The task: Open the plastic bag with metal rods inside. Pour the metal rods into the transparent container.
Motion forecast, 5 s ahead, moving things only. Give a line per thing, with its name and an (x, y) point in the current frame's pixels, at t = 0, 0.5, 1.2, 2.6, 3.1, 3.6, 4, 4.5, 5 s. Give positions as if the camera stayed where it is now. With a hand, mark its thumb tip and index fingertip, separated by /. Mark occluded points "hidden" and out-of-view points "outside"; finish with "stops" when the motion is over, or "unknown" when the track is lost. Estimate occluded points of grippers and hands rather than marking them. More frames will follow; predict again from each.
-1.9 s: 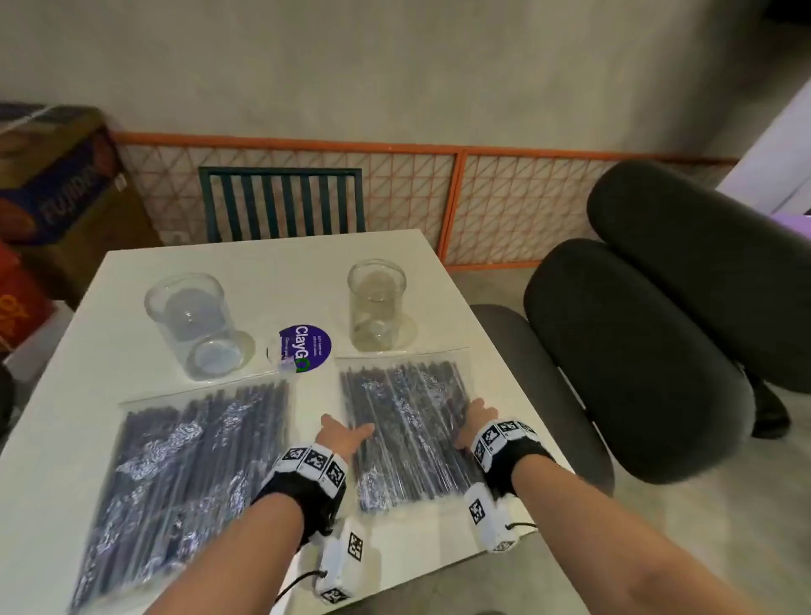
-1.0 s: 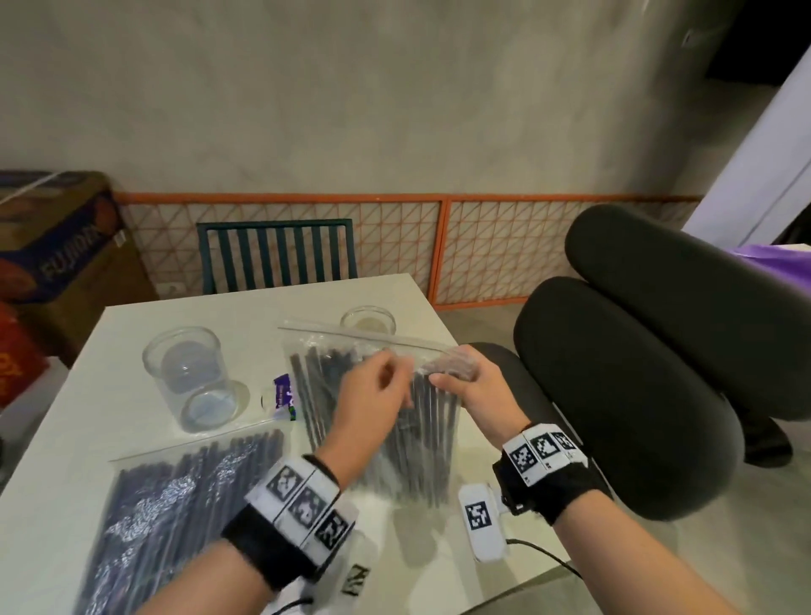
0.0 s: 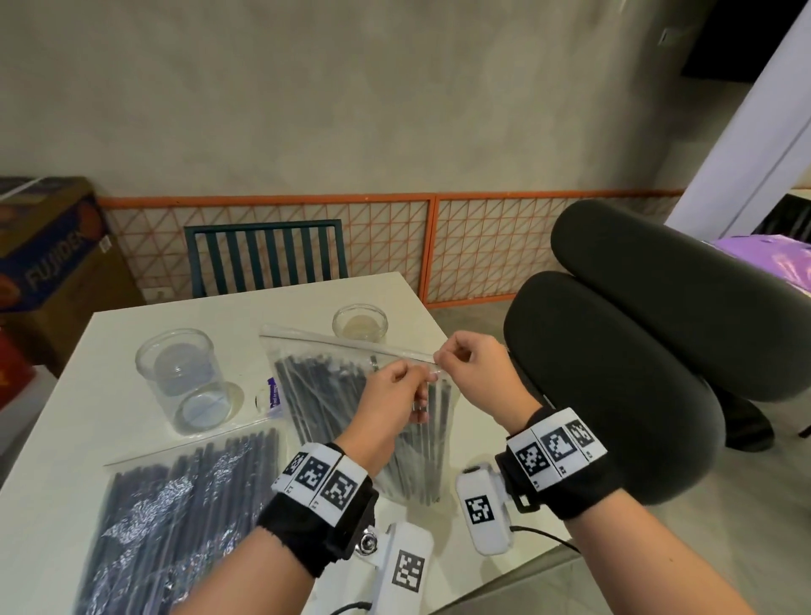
clear plastic zip bag: (361, 412) (367, 419) (377, 418) (350, 419) (366, 423) (368, 441) (372, 433) (368, 447) (357, 433)
bundle of dark metal rods: (361, 421) (371, 428) (377, 429) (348, 422) (359, 441) (365, 437) (371, 433) (372, 447) (361, 419)
left hand: (427, 366)/(437, 379) (408, 360)/(421, 384) (357, 359)/(364, 370) (319, 380)/(305, 371) (303, 369)/(313, 382) (313, 380)/(324, 386) (319, 409)/(329, 387) (329, 399)/(337, 409) (306, 422)/(317, 411)
right hand: (437, 351)/(439, 363) (422, 357)/(418, 367) (395, 351)/(387, 360) (345, 346)/(331, 353) (432, 359)/(426, 371) (400, 368)/(440, 372) (419, 407)/(410, 378) (402, 389)/(411, 391) (401, 398)/(413, 418)

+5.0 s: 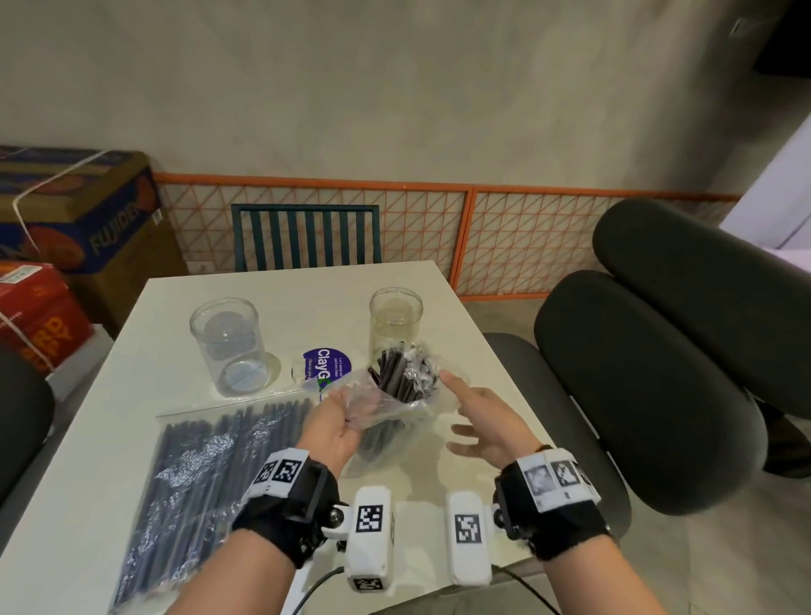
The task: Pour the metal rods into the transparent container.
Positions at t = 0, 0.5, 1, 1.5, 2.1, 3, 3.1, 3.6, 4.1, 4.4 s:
clear plastic zip bag: (390, 408) (399, 404) (405, 408) (404, 421) (400, 427) (419, 222) (424, 210) (400, 212) (404, 240) (401, 227)
bundle of dark metal rods: (395, 396) (403, 389) (408, 398) (403, 410) (391, 408) (415, 276) (416, 250) (400, 223) (404, 251) (400, 284)
left hand: (343, 393)/(353, 384) (347, 392)/(367, 388) (361, 416)/(365, 408) (356, 382)/(374, 383) (358, 398)/(380, 407) (408, 278)/(422, 272) (414, 252)/(417, 249) (401, 240)/(385, 220) (390, 282)/(374, 242) (386, 221)/(378, 229)
right hand: (436, 378)/(445, 399) (433, 375)/(432, 390) (453, 413)/(456, 389) (441, 393)/(429, 401) (446, 397)/(431, 402) (416, 267)/(447, 224) (423, 257)/(425, 258) (400, 251)/(405, 214) (420, 274)/(419, 234) (419, 275)/(438, 228)

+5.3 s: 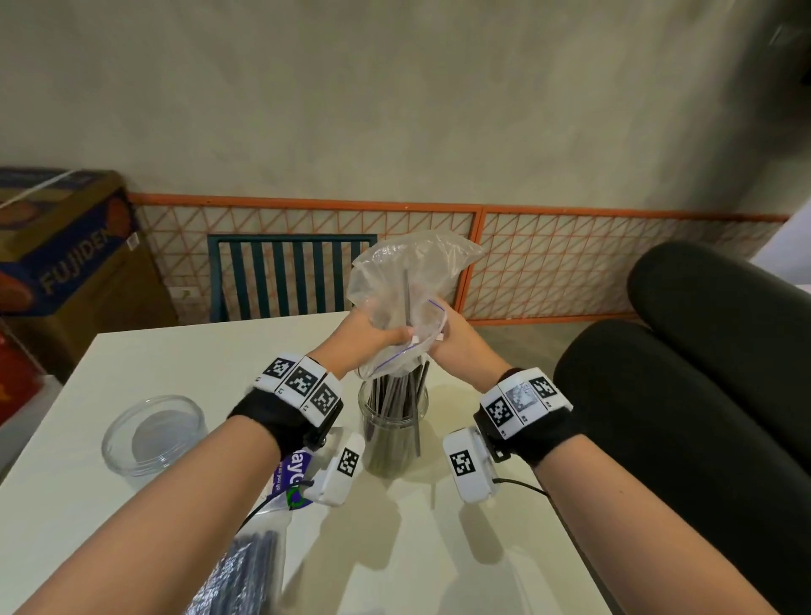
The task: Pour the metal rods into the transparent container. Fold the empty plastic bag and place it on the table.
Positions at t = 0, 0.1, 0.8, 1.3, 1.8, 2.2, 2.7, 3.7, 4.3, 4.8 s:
clear plastic zip bag: (405, 292) (407, 284) (368, 274) (329, 272) (301, 282) (306, 281) (342, 523) outside outside outside
single dark metal rod: (409, 323) (423, 406) (458, 515) (454, 482) (457, 335) hidden hidden hidden hidden hidden
left hand: (414, 331)/(408, 299) (418, 322)/(409, 291) (357, 288)/(359, 290) (326, 290)/(327, 286) (304, 303)/(306, 300) (308, 282)/(308, 290) (367, 406)/(357, 383) (428, 591)/(422, 575) (427, 597)/(422, 568) (402, 548)/(404, 550)
right hand: (406, 332)/(403, 306) (410, 328)/(408, 293) (470, 493)/(472, 440) (474, 487)/(473, 482) (455, 330)/(462, 331) (473, 340)/(474, 321) (500, 352)/(465, 345) (464, 556)/(495, 444) (461, 491)/(446, 453) (508, 544)/(517, 556)

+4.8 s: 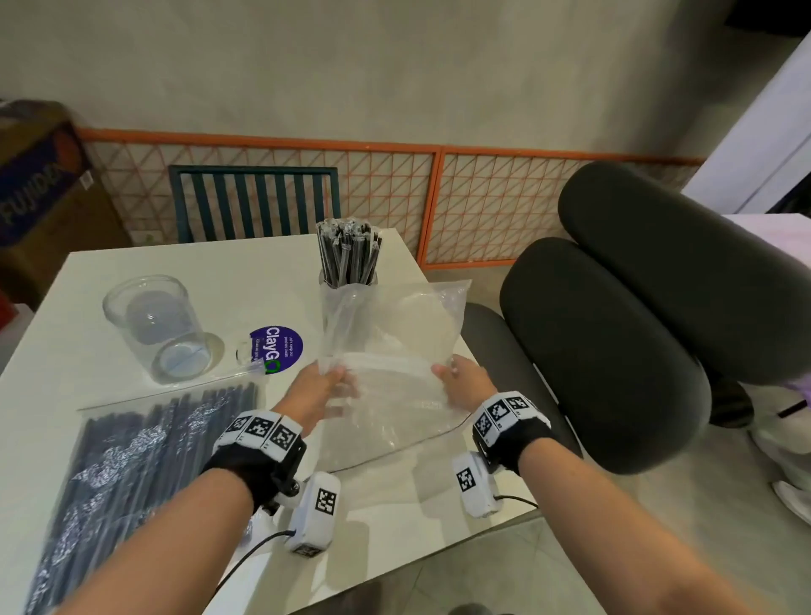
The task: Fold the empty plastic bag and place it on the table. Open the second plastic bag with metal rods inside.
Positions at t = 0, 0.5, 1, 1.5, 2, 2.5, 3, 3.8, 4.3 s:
clear plastic zip bag: (389, 370) (393, 423) (387, 439) (350, 457) stops
clear plastic zip bag: (139, 482) (139, 482) (139, 482) (182, 477) (169, 458) (115, 397) (129, 390) (145, 396) (161, 398)
bundle of dark metal rods: (139, 484) (139, 484) (139, 484) (182, 477) (169, 458) (115, 401) (130, 395) (146, 402) (162, 403)
left hand: (352, 361)/(355, 367) (358, 404)/(340, 357) (373, 499)/(360, 415) (164, 430)/(126, 420) (118, 464)/(99, 457) (130, 277)/(158, 317) (182, 328)/(187, 348) (202, 312)/(219, 333) (213, 327)/(231, 345)
right hand: (435, 369)/(443, 380) (431, 394)/(432, 361) (414, 480)/(405, 407) (242, 425)/(274, 393) (206, 441)/(223, 430) (201, 394)/(199, 378) (210, 393)/(220, 377) (212, 311)/(233, 323) (200, 307)/(202, 312)

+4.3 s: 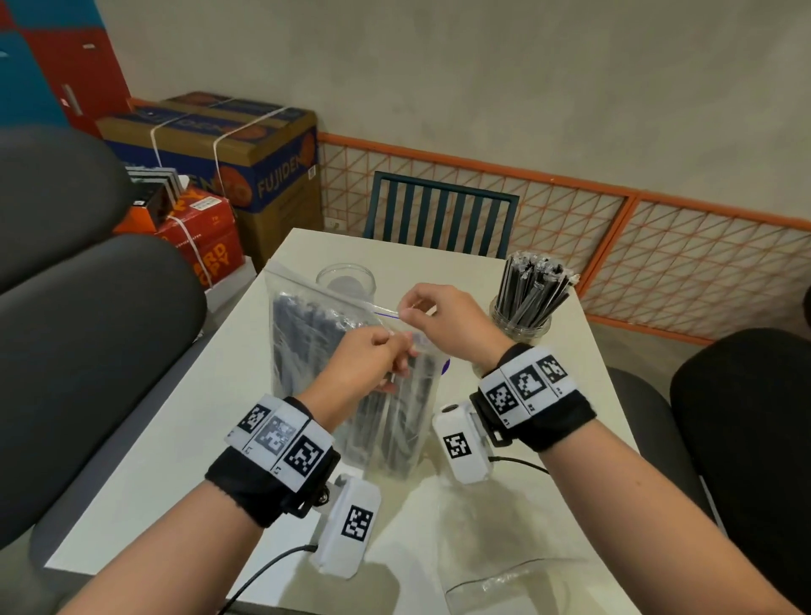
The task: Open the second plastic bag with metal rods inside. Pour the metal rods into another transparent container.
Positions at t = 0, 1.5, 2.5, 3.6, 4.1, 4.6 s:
clear plastic zip bag: (352, 378) (346, 409) (362, 384) (346, 365) (349, 378) (339, 392)
bundle of dark metal rods: (352, 383) (347, 416) (365, 380) (344, 347) (352, 356) (350, 365)
left hand: (408, 330)/(416, 351) (291, 329)/(301, 342) (335, 321)/(322, 356) (310, 330)/(321, 339) (321, 323)/(321, 345) (300, 381)/(320, 383)
right hand: (402, 309)/(400, 312) (353, 294)/(345, 301) (406, 321)/(417, 343) (390, 341)/(378, 341) (406, 360)/(389, 349) (396, 365)/(378, 362)

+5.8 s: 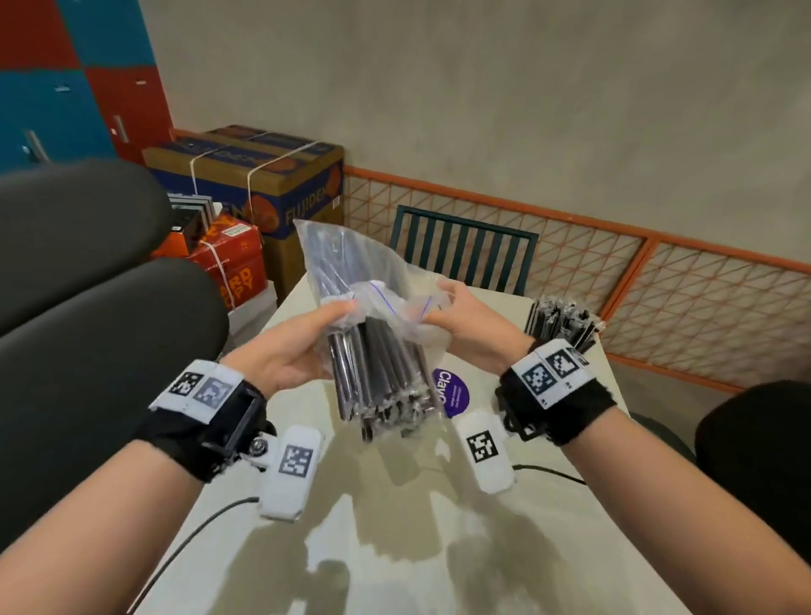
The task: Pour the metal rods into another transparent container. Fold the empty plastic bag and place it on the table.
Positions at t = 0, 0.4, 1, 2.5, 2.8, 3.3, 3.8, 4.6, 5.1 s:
clear plastic zip bag: (367, 285) (376, 205) (378, 219) (370, 219) (383, 163) (450, 293) (504, 397) (521, 423) (524, 434)
bundle of dark metal rods: (376, 345) (380, 243) (380, 242) (366, 328) stops
left hand: (356, 306)/(375, 318) (378, 238)/(381, 240) (372, 247)/(360, 225) (368, 226)/(352, 189) (346, 169)/(367, 179) (420, 269)/(428, 294) (449, 461)/(454, 445) (520, 408)/(522, 402) (499, 394)/(505, 394)
right hand: (398, 319)/(410, 297) (371, 266)/(382, 230) (372, 275)/(391, 228) (384, 270)/(429, 210) (430, 226)/(437, 214) (525, 292)/(524, 267) (533, 339)/(548, 351) (556, 472)/(579, 440) (610, 476)/(595, 460)

